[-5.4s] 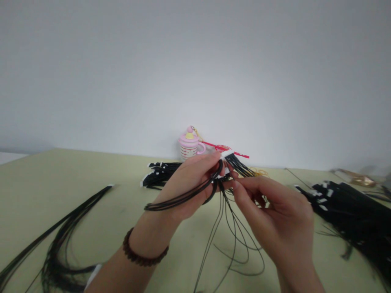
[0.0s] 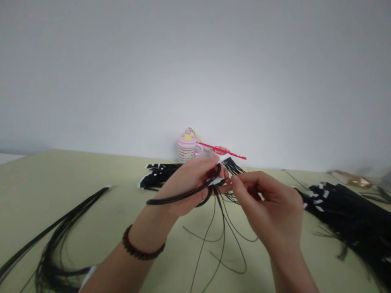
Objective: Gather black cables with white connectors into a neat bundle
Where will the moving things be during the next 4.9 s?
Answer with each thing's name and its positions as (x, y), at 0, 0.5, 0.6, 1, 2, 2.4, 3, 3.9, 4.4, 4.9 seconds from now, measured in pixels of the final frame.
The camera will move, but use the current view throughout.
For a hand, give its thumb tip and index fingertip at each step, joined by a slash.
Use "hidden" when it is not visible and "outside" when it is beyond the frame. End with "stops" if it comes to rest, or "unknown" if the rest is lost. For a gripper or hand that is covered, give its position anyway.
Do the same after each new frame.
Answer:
black cable bundle with white connectors: (219, 177) (218, 177) (218, 178) (217, 177) (221, 179) (206, 170) (210, 176) (208, 170) (209, 170) (211, 172)
right hand: (236, 178)/(233, 186) (235, 177)/(231, 185) (235, 177)/(231, 185) (234, 178)/(229, 186) (234, 178)/(230, 189) (239, 178)/(243, 167) (261, 167)/(264, 167) (223, 185)/(221, 188) (218, 189)/(217, 191) (222, 188)/(220, 192)

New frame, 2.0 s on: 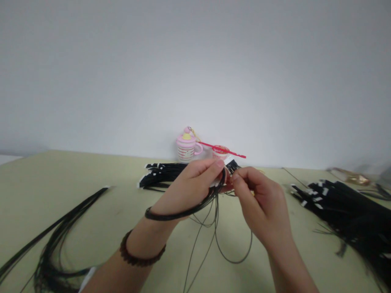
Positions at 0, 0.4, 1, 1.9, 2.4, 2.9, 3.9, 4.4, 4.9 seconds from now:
black cable bundle with white connectors: (222, 179) (207, 169) (211, 175) (209, 169) (209, 170) (212, 171) (208, 171) (208, 170) (212, 171)
left hand: (227, 162)/(224, 182) (207, 149)/(210, 159) (211, 155)/(215, 166) (205, 148)/(209, 151) (207, 149)/(211, 155) (222, 163)/(219, 169) (218, 169)/(216, 164) (206, 148)/(212, 153) (213, 150)/(218, 157)
right hand: (235, 177)/(231, 188) (240, 178)/(244, 166) (262, 166)/(265, 166) (224, 185)/(222, 187) (219, 188)/(218, 191) (223, 187)/(221, 192) (236, 200)/(234, 203) unknown

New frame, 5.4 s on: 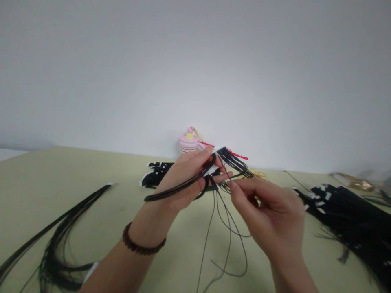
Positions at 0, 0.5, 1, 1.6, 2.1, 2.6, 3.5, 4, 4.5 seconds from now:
black cable bundle with white connectors: (214, 171) (213, 171) (214, 171) (214, 171) (214, 172) (214, 171) (217, 171) (227, 178) (210, 169)
left hand: (217, 148)/(220, 162) (214, 149)/(218, 160) (214, 149)/(219, 159) (214, 151)/(216, 160) (214, 152)/(216, 158) (214, 152)/(215, 157) (223, 149)/(217, 169) (235, 163)/(227, 184) (210, 148)/(209, 152)
right hand: (236, 185)/(233, 199) (237, 184)/(233, 193) (239, 185)/(236, 196) (239, 185)/(236, 195) (240, 184)/(236, 194) (240, 183)/(237, 195) (239, 182)/(234, 189) (236, 185)/(232, 194) (239, 183)/(245, 179)

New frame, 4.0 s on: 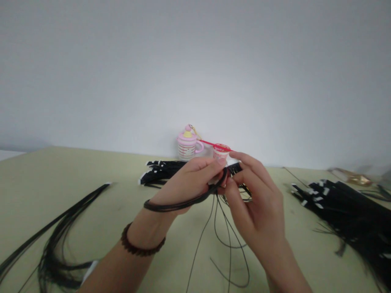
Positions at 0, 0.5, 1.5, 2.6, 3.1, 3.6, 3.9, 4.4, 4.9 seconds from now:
black cable bundle with white connectors: (224, 176) (207, 167) (211, 171) (206, 166) (211, 170) (212, 170) (212, 170) (216, 171) (220, 174)
left hand: (231, 160)/(223, 182) (206, 146)/(205, 150) (209, 149)/(211, 154) (202, 144)/(210, 145) (213, 151)/(218, 157) (213, 149)/(213, 157) (225, 155)/(218, 165) (221, 154)/(221, 171) (224, 155)/(225, 173)
right hand: (233, 183)/(228, 192) (236, 181)/(242, 177) (247, 169)/(268, 145) unknown

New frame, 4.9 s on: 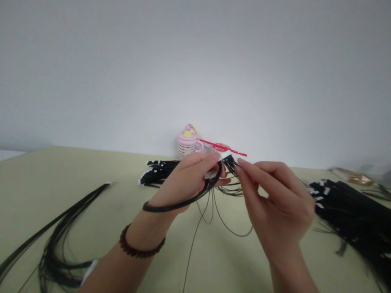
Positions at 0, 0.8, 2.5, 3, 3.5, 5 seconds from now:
black cable bundle with white connectors: (219, 173) (220, 175) (206, 166) (204, 172) (204, 168) (210, 168)
left hand: (223, 155)/(224, 172) (225, 156)/(224, 176) (207, 143)/(208, 161) (202, 143)/(203, 164) (201, 142)/(202, 150) (208, 146)/(210, 149)
right hand: (245, 172)/(240, 162) (237, 175)/(234, 184) (239, 178)/(241, 165) (264, 166)/(264, 165) unknown

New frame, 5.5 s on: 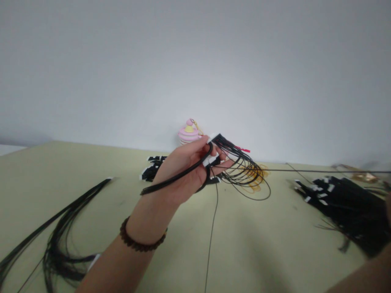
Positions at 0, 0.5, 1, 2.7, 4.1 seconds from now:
black cable bundle with white connectors: (213, 162) (216, 165) (220, 166) (226, 170) (188, 144)
left hand: (211, 141)/(214, 138) (215, 143)/(218, 150) (224, 142)/(221, 158) (230, 147)/(222, 169) (176, 123)/(181, 126)

